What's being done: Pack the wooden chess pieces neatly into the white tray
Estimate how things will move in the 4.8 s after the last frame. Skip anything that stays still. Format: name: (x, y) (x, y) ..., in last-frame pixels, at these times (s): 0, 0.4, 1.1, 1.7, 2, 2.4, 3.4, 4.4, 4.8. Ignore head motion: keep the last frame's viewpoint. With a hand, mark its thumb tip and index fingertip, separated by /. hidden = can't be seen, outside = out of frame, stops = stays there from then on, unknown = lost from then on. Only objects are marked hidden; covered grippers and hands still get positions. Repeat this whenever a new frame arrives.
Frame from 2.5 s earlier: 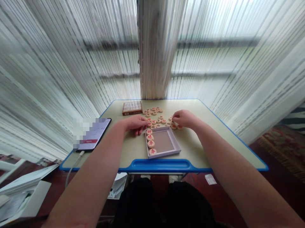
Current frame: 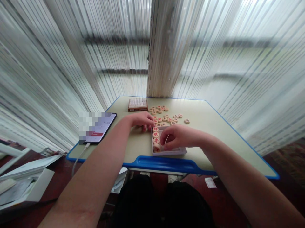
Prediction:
left hand: (155, 127)/(153, 128) (155, 127)/(153, 127) (155, 126)/(153, 127) (155, 126)/(153, 127) (155, 127)/(153, 127) (155, 127)/(153, 127) (162, 112)/(159, 114) (161, 114)/(159, 114) (161, 114)/(157, 108)
right hand: (166, 148)/(162, 146) (160, 150)/(159, 148) (156, 149)/(164, 152) (160, 147)/(169, 152) (162, 148)/(167, 151) (164, 134)/(167, 137) (168, 109)/(166, 109) (166, 111)/(162, 110) (167, 111)/(164, 109)

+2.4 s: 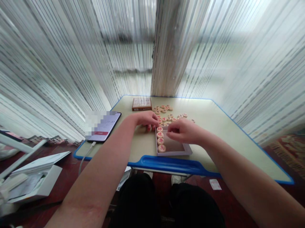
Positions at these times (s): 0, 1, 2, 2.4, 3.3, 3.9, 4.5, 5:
round wooden chess piece with red character: hidden hidden hidden (171, 107) (168, 132) (166, 131) stops
left hand: (160, 127)/(157, 127) (166, 112)/(164, 113) (166, 114)/(163, 114) (165, 114)/(161, 108) (157, 111)/(160, 111) (156, 113)/(160, 115) stops
right hand: (169, 134)/(172, 138) (172, 109)/(170, 109) (170, 111)/(167, 110) (171, 111)/(169, 108) (168, 132)/(169, 128) (171, 134)/(166, 129) (166, 133)/(168, 128) (167, 133)/(169, 128)

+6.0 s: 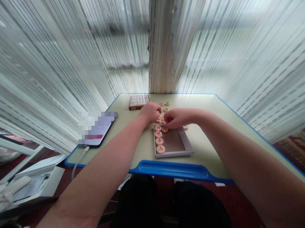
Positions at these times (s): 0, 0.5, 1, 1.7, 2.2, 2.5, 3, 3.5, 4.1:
round wooden chess piece with red character: hidden hidden hidden (186, 110) (169, 121) (163, 124) (164, 124) (166, 119) (166, 122)
left hand: (156, 111)/(159, 114) (155, 109)/(159, 112) (157, 109)/(162, 108) (159, 109)/(163, 109) (158, 109)/(159, 112) (158, 114)/(158, 117) (153, 115)/(157, 117) (157, 115)/(160, 115) (156, 114)/(159, 116)
right hand: (170, 128)/(171, 126) (187, 109)/(179, 109) (190, 111)/(186, 104) (187, 110)/(184, 109) (168, 123)/(168, 120) (165, 127)/(163, 123) (166, 126)/(164, 122) (169, 119)/(166, 118) (167, 123)/(166, 121)

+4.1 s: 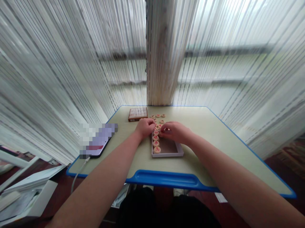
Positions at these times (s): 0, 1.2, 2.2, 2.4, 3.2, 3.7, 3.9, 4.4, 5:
left hand: (153, 125)/(156, 127) (153, 125)/(155, 127) (154, 126)/(155, 128) (154, 126)/(156, 128) (155, 127)/(157, 128) (155, 127)/(157, 128) (155, 126)/(157, 128) (155, 125)/(157, 128) (145, 118)/(150, 120)
right hand: (162, 134)/(161, 132) (162, 135)/(161, 132) (163, 137)/(163, 133) (163, 136)/(162, 133) (167, 132)/(162, 132) (162, 135)/(162, 133) (161, 135)/(162, 133) (166, 133)/(162, 130) (159, 117)/(156, 117)

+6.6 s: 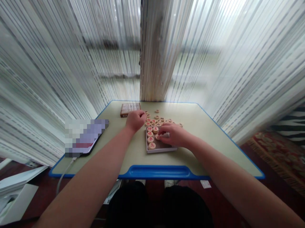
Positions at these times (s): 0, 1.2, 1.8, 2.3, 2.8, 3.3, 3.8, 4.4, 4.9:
left hand: (144, 115)/(146, 119) (149, 119)/(149, 123) (149, 120)/(149, 123) (149, 121)/(150, 124) (149, 121)/(150, 124) (149, 121)/(149, 125) (149, 122)/(151, 126) (150, 123)/(151, 126) (155, 124)/(155, 125)
right hand: (161, 137)/(160, 137) (160, 139)/(159, 138) (159, 137)/(158, 137) (159, 138)/(159, 138) (157, 137)/(160, 138) (157, 136)/(157, 136) (157, 136)/(155, 137) (170, 120)/(167, 121) (175, 132)/(172, 129)

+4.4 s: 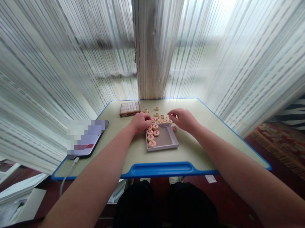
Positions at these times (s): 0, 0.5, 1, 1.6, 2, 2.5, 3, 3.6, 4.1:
round wooden chess piece with red character: (174, 128) (176, 128) (166, 122) (158, 137) stops
left hand: (150, 121)/(151, 124) (155, 121)/(155, 123) (155, 116)/(153, 120) (153, 121)/(148, 126) stops
right hand: (170, 117)/(167, 118) (176, 129)/(173, 126) (166, 124)/(167, 122) (157, 137)/(158, 134) (164, 137)/(159, 137) (163, 137)/(159, 139) (160, 137)/(157, 137) (159, 136)/(158, 134) (169, 120)/(165, 121)

